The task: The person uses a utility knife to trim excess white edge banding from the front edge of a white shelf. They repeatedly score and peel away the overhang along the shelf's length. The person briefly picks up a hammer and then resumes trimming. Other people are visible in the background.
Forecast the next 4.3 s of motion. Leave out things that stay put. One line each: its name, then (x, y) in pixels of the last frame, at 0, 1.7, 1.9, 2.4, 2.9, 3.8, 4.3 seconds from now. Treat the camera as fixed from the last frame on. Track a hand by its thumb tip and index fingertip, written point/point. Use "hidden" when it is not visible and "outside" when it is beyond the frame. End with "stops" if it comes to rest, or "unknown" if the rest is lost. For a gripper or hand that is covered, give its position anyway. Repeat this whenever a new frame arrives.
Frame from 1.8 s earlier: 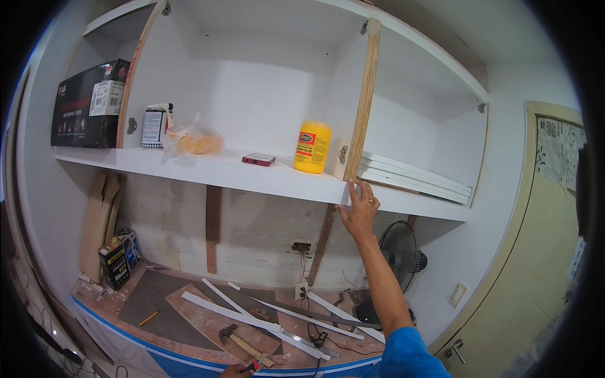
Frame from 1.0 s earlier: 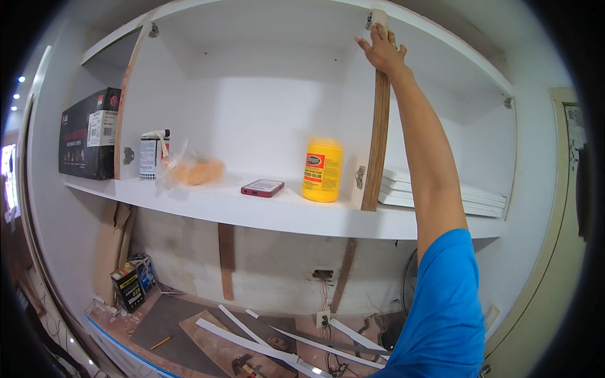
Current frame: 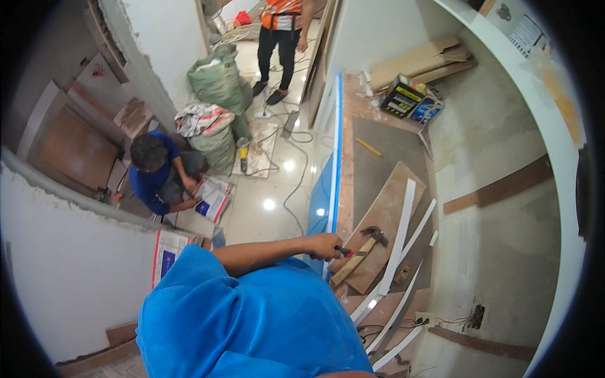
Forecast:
red and black utility knife: (346, 252) (292, 223) (284, 213) (276, 199) (282, 148) (256, 103) (239, 97)
left hand: (341, 256)/(332, 256) (285, 230)/(281, 230) (279, 220)/(276, 220) (271, 202)/(268, 202) (278, 152)/(273, 156) (256, 104)/(256, 107) (240, 97)/(239, 102)

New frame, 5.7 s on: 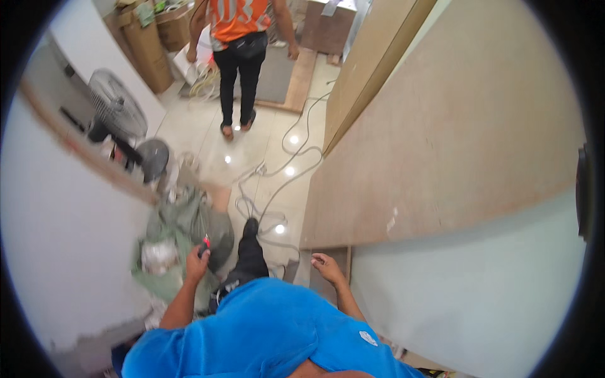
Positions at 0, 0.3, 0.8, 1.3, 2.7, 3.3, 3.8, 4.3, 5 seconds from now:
red and black utility knife: (204, 247) (201, 210) (190, 180) (209, 146) (202, 94) (199, 83) (223, 67) (218, 70) (216, 63)
left hand: (209, 252)/(205, 250) (203, 214)/(201, 214) (194, 184)/(193, 185) (213, 147)/(208, 153) (204, 94)/(203, 98) (202, 84)/(200, 86) (226, 67)/(224, 70) (220, 70)/(219, 73) (216, 63)/(215, 65)
right hand: (312, 260)/(313, 255) (311, 225)/(314, 224) (298, 228)/(300, 231) (322, 145)/(320, 145) (284, 81)/(285, 82) (281, 96)/(283, 99) (303, 89)/(304, 92) (306, 84)/(307, 88) (281, 76)/(282, 80)

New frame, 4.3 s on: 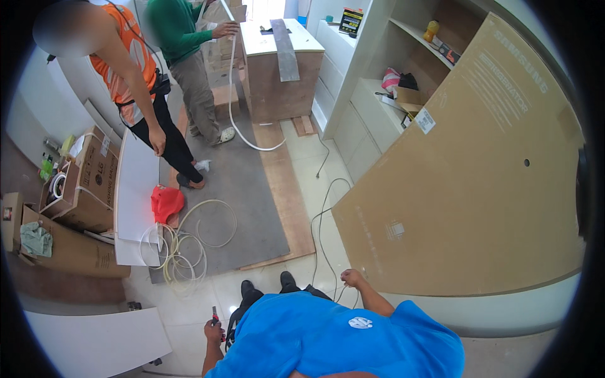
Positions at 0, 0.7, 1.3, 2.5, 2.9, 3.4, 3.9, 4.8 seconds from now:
red and black utility knife: (215, 319) (191, 291) (192, 281) (199, 289) (182, 296) (196, 328) (190, 326) (174, 301)
left hand: (220, 322)/(217, 319) (195, 296)/(193, 293) (195, 283)/(195, 281) (202, 292)/(201, 292) (185, 298)/(186, 298) (200, 329)/(203, 331) (195, 328)/(197, 329) (179, 304)/(179, 304)
right hand: (340, 276)/(340, 276) (310, 295)/(311, 294) (310, 330)/(311, 330) (317, 320)/(319, 321) (313, 301)/(313, 297) (306, 273)/(301, 268) (300, 263)/(294, 260) (302, 299)/(302, 298)

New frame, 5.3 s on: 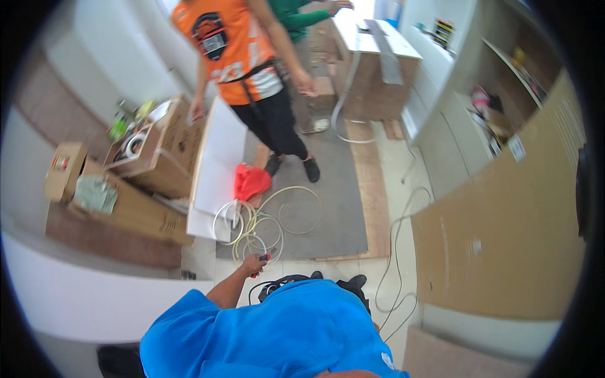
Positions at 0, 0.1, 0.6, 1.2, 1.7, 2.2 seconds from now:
red and black utility knife: (264, 258) (267, 259) (294, 251) (321, 266) (348, 241) (430, 246)
left hand: (267, 263)/(265, 262) (270, 264)/(268, 264) (295, 257)/(290, 258) (322, 273)/(316, 272) (350, 246)/(336, 247) (428, 248)/(425, 247)
right hand: (365, 323)/(365, 322) (367, 324)/(366, 322) (368, 340)/(367, 337) (388, 351)/(387, 351) (372, 354)/(368, 356) (345, 345)/(339, 342)

